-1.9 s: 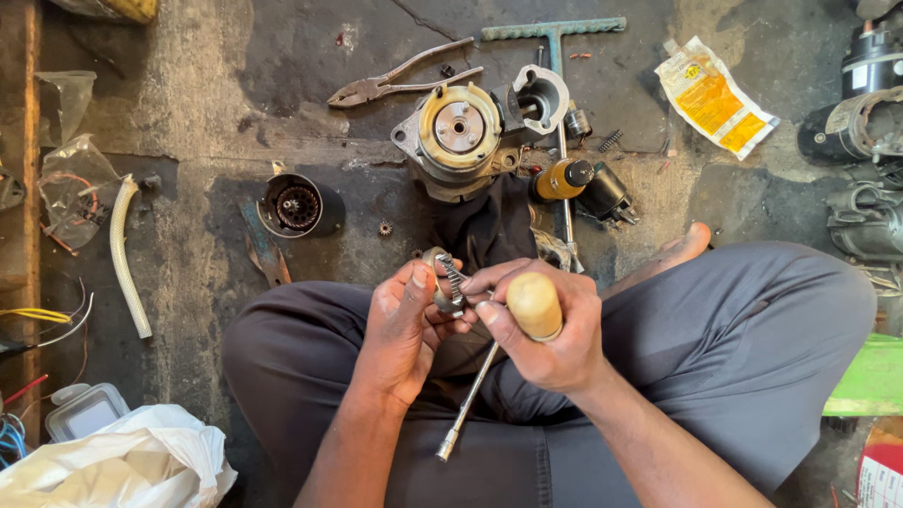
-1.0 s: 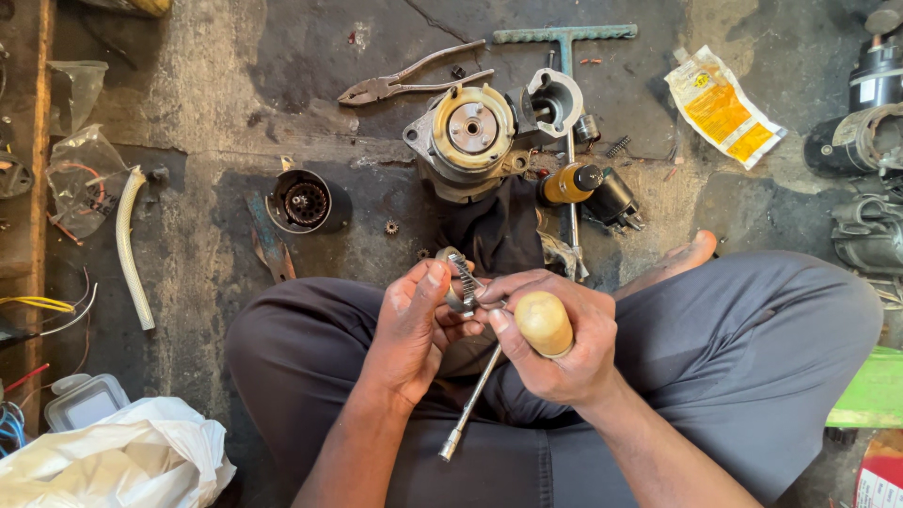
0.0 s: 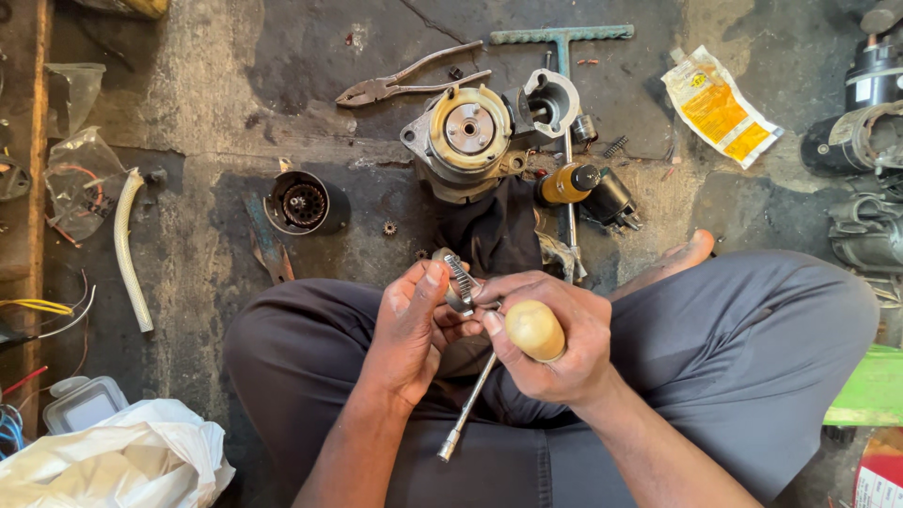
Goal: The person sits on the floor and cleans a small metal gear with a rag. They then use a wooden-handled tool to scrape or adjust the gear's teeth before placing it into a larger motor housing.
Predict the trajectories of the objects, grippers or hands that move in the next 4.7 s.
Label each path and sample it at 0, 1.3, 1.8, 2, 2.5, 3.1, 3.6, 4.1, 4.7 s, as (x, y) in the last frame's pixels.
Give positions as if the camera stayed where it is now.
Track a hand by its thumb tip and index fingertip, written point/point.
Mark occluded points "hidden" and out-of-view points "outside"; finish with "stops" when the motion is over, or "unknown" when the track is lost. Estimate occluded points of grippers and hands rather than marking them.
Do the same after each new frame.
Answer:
wooden-handled screwdriver: (532, 329) (527, 330) (559, 232) (561, 232) (558, 294) (549, 306) (594, 270) (517, 266) (541, 319)
left hand: (432, 266)/(460, 277) (426, 263)/(457, 281) (402, 250)/(461, 272) (398, 250)/(458, 272) (409, 253)/(457, 275) (418, 256)/(452, 278) (414, 255)/(454, 277) (401, 251)/(454, 272) (412, 254)/(451, 279)
right hand: (491, 315)/(507, 314) (487, 311)/(503, 311) (526, 242)/(530, 238) (532, 243)/(532, 238) (521, 288)/(527, 287) (518, 297)/(527, 296) (548, 274)/(561, 266) (508, 281)/(518, 260) (512, 307)/(526, 302)

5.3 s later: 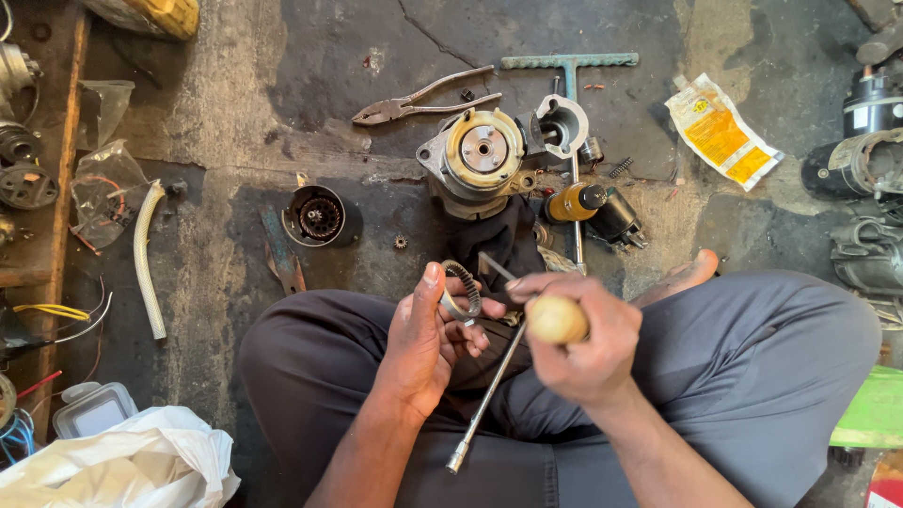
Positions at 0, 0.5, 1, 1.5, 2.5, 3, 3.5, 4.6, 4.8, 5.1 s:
small metal ring gear: (459, 291) (451, 291) (459, 296) (477, 302) (488, 301) (475, 294) (472, 294) (477, 302) stops
wooden-handled screwdriver: (555, 319) (555, 257) (556, 293) (521, 331) (569, 321) (644, 313) (637, 324) (634, 349) (620, 332) (602, 334)
left hand: (427, 266)/(470, 291) (409, 262)/(473, 293) (419, 265)/(479, 300) (439, 275)/(478, 310) (505, 331)/(476, 257) (497, 322)/(462, 257) stops
right hand: (534, 300)/(543, 294) (530, 266)/(532, 260) (520, 284)/(539, 271) (470, 352)/(514, 317) (517, 334)/(545, 317) (583, 316)/(624, 273) (579, 322)/(597, 312) (563, 323)/(584, 319) (563, 316)/(583, 313) (546, 319)/(566, 313)

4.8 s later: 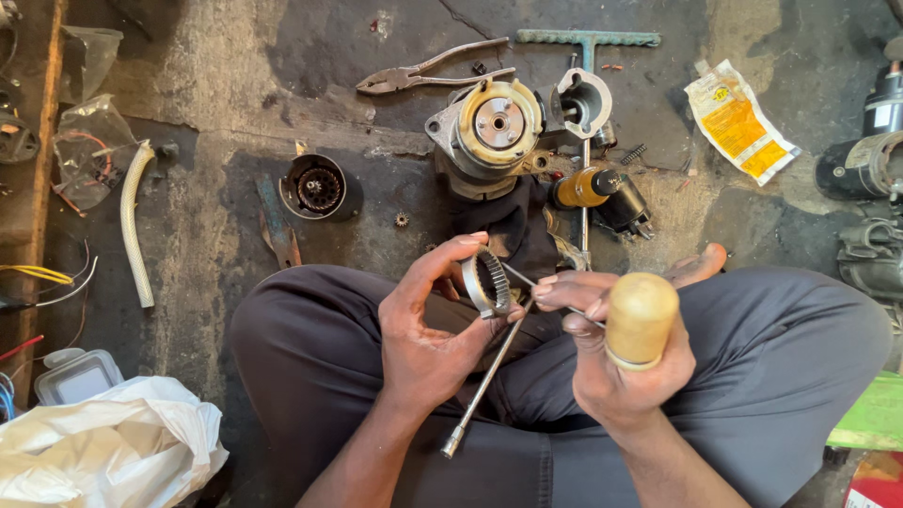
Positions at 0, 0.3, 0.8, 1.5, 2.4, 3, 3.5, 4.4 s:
wooden-handled screwdriver: (636, 325) (619, 326) (619, 327) (614, 341) (590, 336) (639, 311) (627, 318) (611, 318)
right hand: (577, 304)/(598, 302) (560, 307)/(582, 301) (560, 311)/(583, 300) (551, 312)/(583, 311) (539, 306)/(574, 297) (575, 306)/(598, 299) (566, 299)/(594, 296) (553, 299)/(579, 296)

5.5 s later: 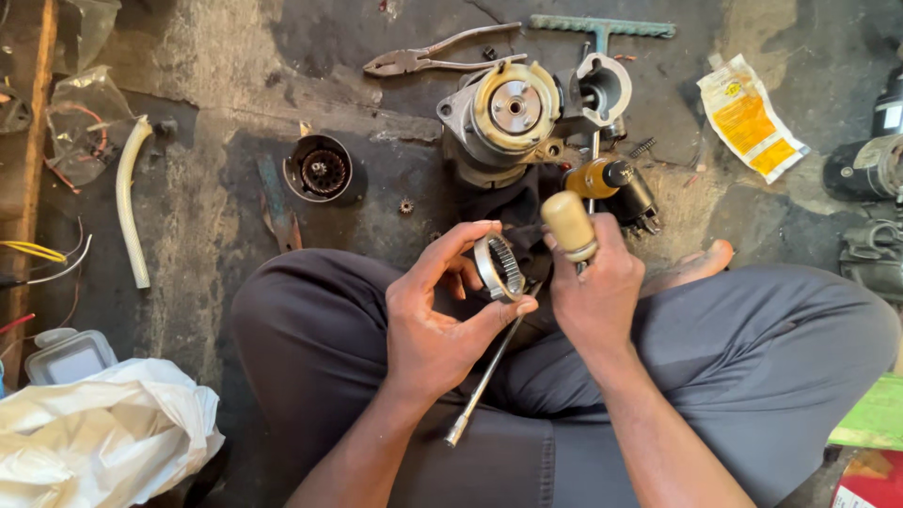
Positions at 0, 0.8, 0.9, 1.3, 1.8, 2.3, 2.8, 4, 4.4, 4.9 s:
wooden-handled screwdriver: (570, 229) (600, 347) (595, 346) (578, 346) (589, 346) (594, 336) (597, 238) (618, 318) (596, 324) (612, 332)
left hand: (528, 311)/(490, 229) (508, 306)/(487, 226) (505, 307)/(486, 228) (508, 307)/(490, 230) (513, 311)/(493, 232) (516, 310)/(492, 234) (526, 303)/(477, 226) (520, 306)/(477, 220) (515, 308)/(482, 224) (526, 310)/(482, 224)
right hand: (551, 240)/(567, 234) (554, 306)/(594, 313) (551, 304)/(588, 313) (546, 313)/(574, 311) (549, 306)/(580, 312) (551, 296)/(583, 299) (557, 250)/(572, 241) (562, 294)/(590, 295) (552, 294)/(576, 298) (572, 289)/(596, 292)

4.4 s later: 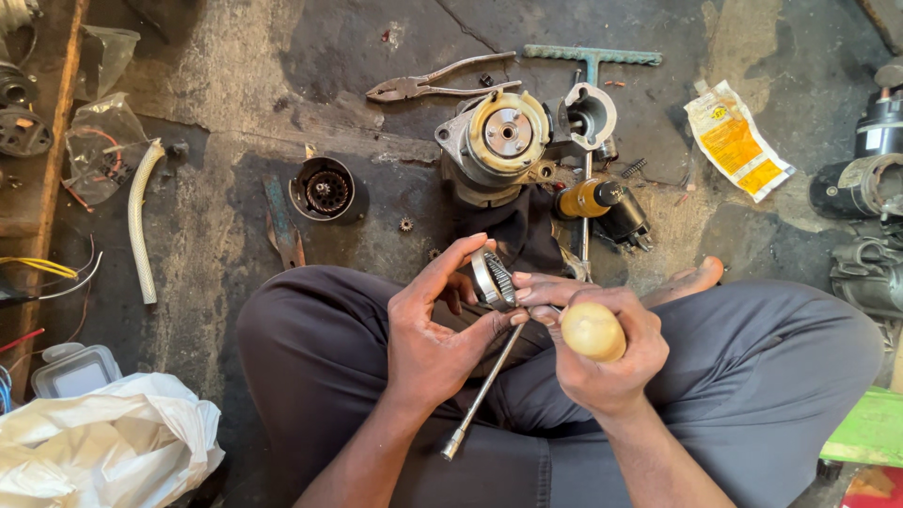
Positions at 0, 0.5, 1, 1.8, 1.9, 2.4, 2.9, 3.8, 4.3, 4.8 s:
wooden-handled screwdriver: (591, 332) (607, 339) (570, 359) (587, 359) (581, 359) (574, 350) (580, 362) (578, 240) (566, 257) (614, 350)
right hand: (548, 303)/(572, 306) (568, 297)/(590, 300) (529, 329)/(561, 323) (547, 335)/(578, 320) (543, 332)/(573, 320) (538, 313)/(565, 317) (541, 328)/(574, 320) (559, 257)/(573, 253) (550, 279)/(567, 268) (567, 313)/(593, 316)

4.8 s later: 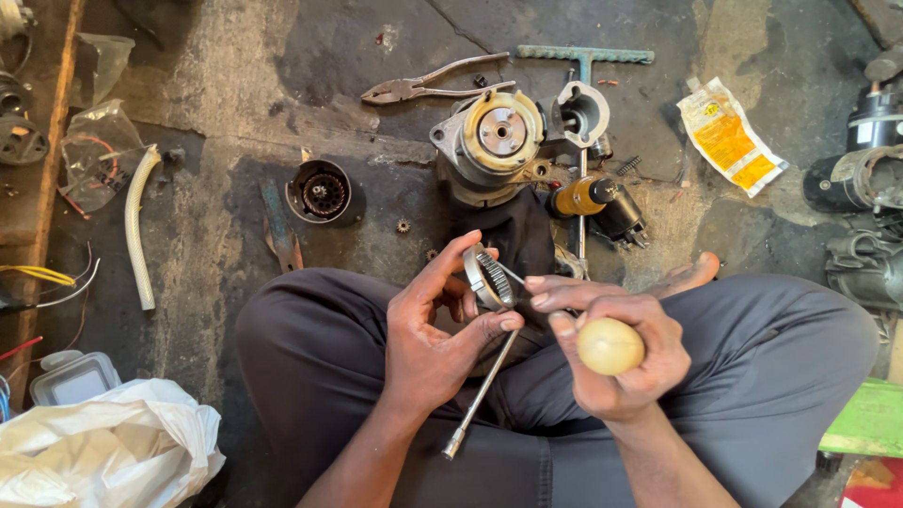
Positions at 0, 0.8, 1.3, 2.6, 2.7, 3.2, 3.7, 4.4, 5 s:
wooden-handled screwdriver: (607, 346) (581, 353) (604, 345) (605, 328) (605, 328) (561, 251) (621, 259) (575, 350) (572, 369)
right hand: (560, 310)/(586, 313) (543, 312)/(571, 317) (558, 308)/(588, 311) (560, 305)/(586, 301) (559, 306)/(587, 300) (548, 267)/(556, 256) (570, 263)/(582, 255) (539, 312)/(563, 317) (529, 322)/(561, 329)

